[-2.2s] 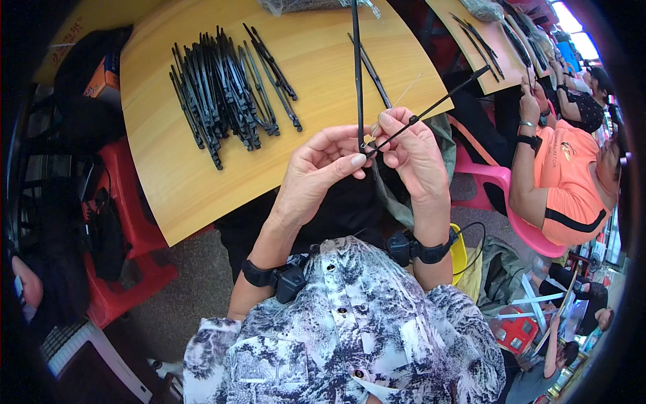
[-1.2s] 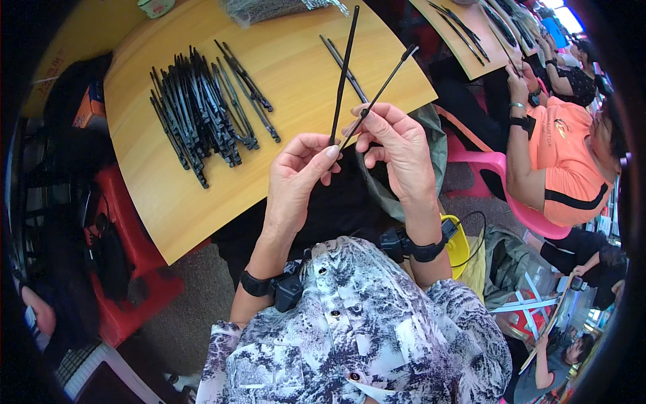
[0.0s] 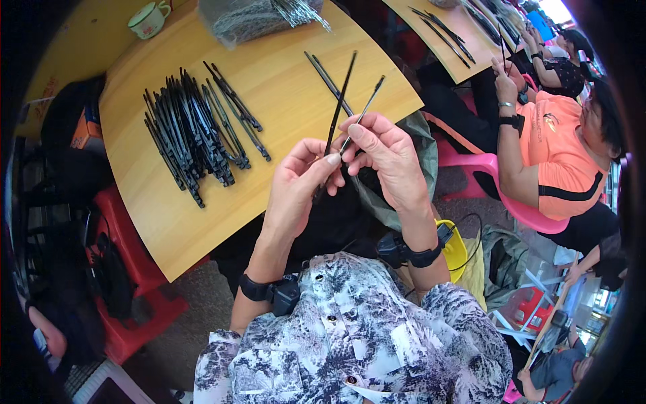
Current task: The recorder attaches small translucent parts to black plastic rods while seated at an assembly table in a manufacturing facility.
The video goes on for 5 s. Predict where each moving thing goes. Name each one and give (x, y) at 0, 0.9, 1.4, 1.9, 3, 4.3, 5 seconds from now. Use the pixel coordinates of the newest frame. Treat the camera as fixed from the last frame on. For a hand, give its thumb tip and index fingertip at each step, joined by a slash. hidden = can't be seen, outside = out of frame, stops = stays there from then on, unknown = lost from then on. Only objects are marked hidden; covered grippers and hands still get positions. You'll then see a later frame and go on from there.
black hinged plastic rod: (335, 121) (339, 119) (342, 118) (315, 109) (340, 91) (321, 78) (321, 78)
black hinged plastic rod: (233, 97) (233, 97) (233, 97) (233, 97) (233, 97) (254, 87) (277, 90)
thin silvery wire: (358, 121) (360, 113) (360, 115) (316, 98) hidden hidden hidden
left hand: (334, 156)/(334, 154) (329, 151)/(331, 146) (337, 152)/(337, 149) (326, 133)/(326, 131) (330, 129)/(336, 124) (273, 141)/(272, 128) (299, 121)/(314, 113)
right hand: (359, 128)/(345, 125) (349, 139)/(346, 139) (344, 135)/(349, 145) (333, 153)/(338, 134) (359, 124)/(364, 100) (283, 108)/(289, 108) (315, 122)/(312, 128)

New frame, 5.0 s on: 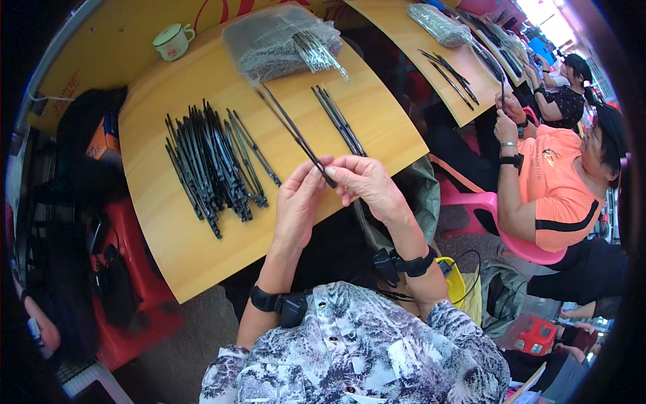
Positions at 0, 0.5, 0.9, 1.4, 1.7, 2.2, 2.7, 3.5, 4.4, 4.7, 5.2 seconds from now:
black hinged plastic rod: (298, 136) (301, 145) (292, 136) (298, 143) (302, 146) (293, 142) (288, 142) (282, 139) (270, 130) (279, 136) hidden
thin silvery wire: hidden hidden hidden hidden hidden hidden hidden hidden (349, 32) (433, 65) (484, 149)
left hand: (316, 167)/(329, 159) (309, 178)/(315, 173) (297, 171)/(308, 162) (297, 169)/(304, 170) (299, 169)/(306, 171) (293, 170)/(300, 172) (290, 174)/(299, 168) (282, 172)/(291, 163) (275, 164)/(283, 150) (277, 162)/(288, 146) (268, 151)/(276, 133)
right hand: (331, 169)/(327, 174) (340, 65)/(344, 69) (310, 45)/(313, 46) (308, 46)/(315, 43) (308, 56)/(315, 50) (307, 52)/(316, 50) (307, 61)/(316, 56) (313, 59)/(322, 52) (353, 75)/(358, 76) (427, 122)/(427, 122) (446, 199)/(449, 195)

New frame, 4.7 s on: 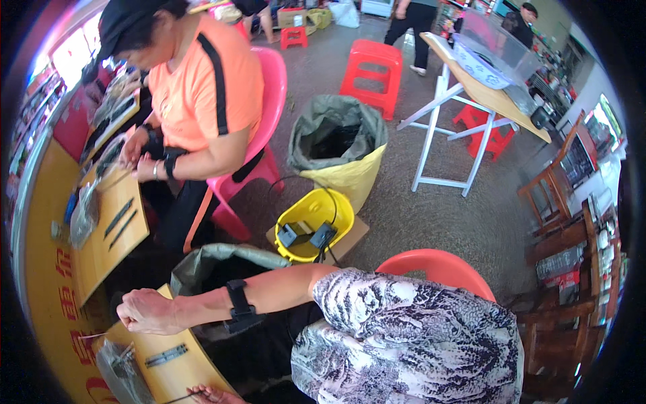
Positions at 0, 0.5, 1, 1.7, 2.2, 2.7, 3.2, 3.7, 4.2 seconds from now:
thin silvery wire: (101, 334) (129, 318) (166, 336) (160, 317) (172, 356) (186, 369) (189, 370) (199, 375) (197, 374)
left hand: (200, 398)/(189, 388) (197, 395)/(184, 388) (200, 393)/(185, 387) (212, 394)/(201, 386) (218, 389)/(205, 377) (216, 393)/(201, 381) (217, 393)/(200, 383) (219, 399)/(202, 388) (219, 400)/(202, 388)
right hand: (136, 328)/(137, 325) (174, 341)/(171, 334) (188, 343)/(188, 340) (171, 332)/(173, 331) (180, 363)/(181, 362) (186, 369)/(188, 369) (188, 370)/(191, 371) stops

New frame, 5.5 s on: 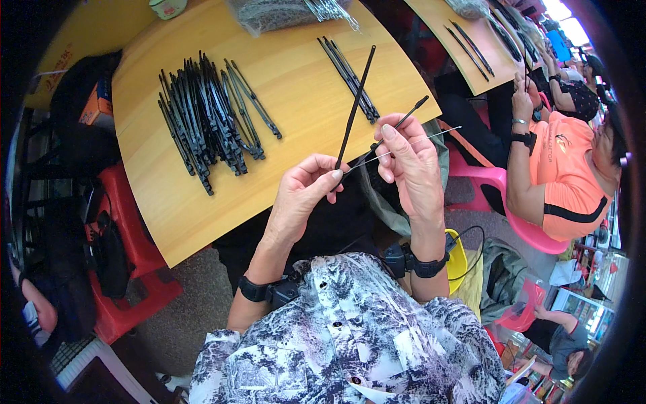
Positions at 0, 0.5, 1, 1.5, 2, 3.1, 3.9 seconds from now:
black hinged plastic rod: (353, 113) (373, 121) (370, 120) (367, 116) (352, 128) (333, 80) (333, 80)
black hinged plastic rod: (255, 101) (255, 101) (255, 101) (255, 101) (255, 101) (255, 101) (294, 75)
thin silvery wire: (404, 145) (404, 138) (392, 127) (378, 129) hidden hidden hidden
left hand: (338, 171)/(342, 168) (354, 162)/(352, 160) (352, 162)/(354, 157) (351, 162)/(352, 157) (351, 159)/(352, 157) (318, 165)/(332, 173) (309, 119)/(317, 113)
right hand: (392, 127)/(386, 121) (388, 137)/(384, 135) (376, 148)/(372, 135) (363, 142)/(372, 142) (356, 139)/(358, 127) (300, 104)/(304, 86) (323, 123)/(325, 120)

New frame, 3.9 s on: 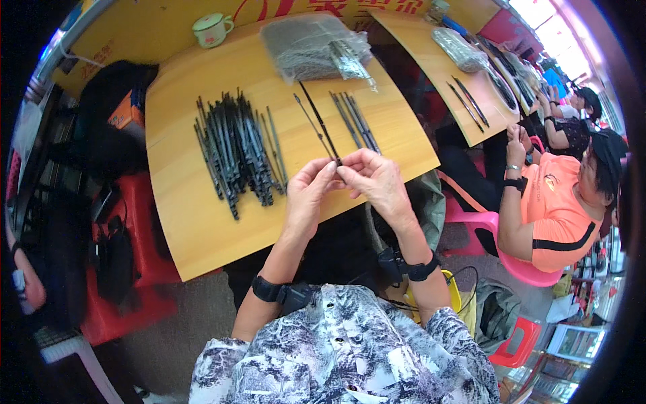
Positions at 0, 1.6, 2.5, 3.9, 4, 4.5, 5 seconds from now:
black hinged plastic rod: (321, 124) (381, 157) (377, 168) (337, 161) (334, 161) (327, 158) (327, 158)
thin silvery wire: hidden (410, 90) (426, 167) (386, 176) (386, 176) (385, 175) hidden
left hand: (331, 164)/(337, 160) (340, 180)/(342, 169) (339, 200)/(342, 184) (341, 213)/(343, 196) (342, 213)/(345, 194) (336, 209)/(341, 188) (338, 210)/(341, 190)
right hand: (343, 169)/(344, 166) (418, 122)/(412, 121) (411, 173)/(407, 170) (382, 183)/(376, 180) stops

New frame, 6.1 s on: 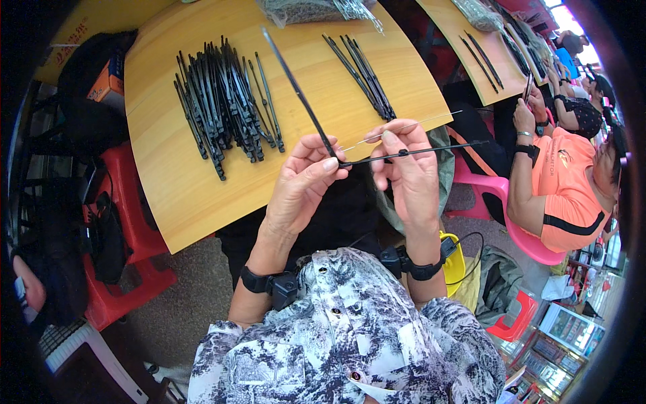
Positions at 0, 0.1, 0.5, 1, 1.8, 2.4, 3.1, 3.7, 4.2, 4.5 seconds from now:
black hinged plastic rod: (308, 109) (300, 108) (317, 102) (324, 105) (320, 106) (335, 102) (333, 103) (343, 109) (328, 109) (332, 109)
thin silvery wire: (402, 128) (404, 127) (386, 130) (387, 133) (390, 136) (390, 136) (388, 138) (387, 138) (388, 145) (392, 145)
left hand: (331, 159)/(333, 137) (326, 158)/(327, 136) (334, 163)/(337, 141) (338, 165)/(339, 143) (335, 165)/(339, 143) (337, 168)/(341, 147) (336, 169)/(340, 147) (344, 173)/(348, 153) (339, 173)/(346, 153) (336, 170)/(341, 147)
right hand: (393, 134)/(387, 131) (401, 131)/(396, 128) (386, 134)/(381, 131) (388, 134)/(381, 134) (387, 138)/(383, 138) (390, 137)/(385, 138) (395, 138)/(389, 139) (387, 140)/(380, 143) (396, 145)/(392, 145) (399, 147)/(392, 148)

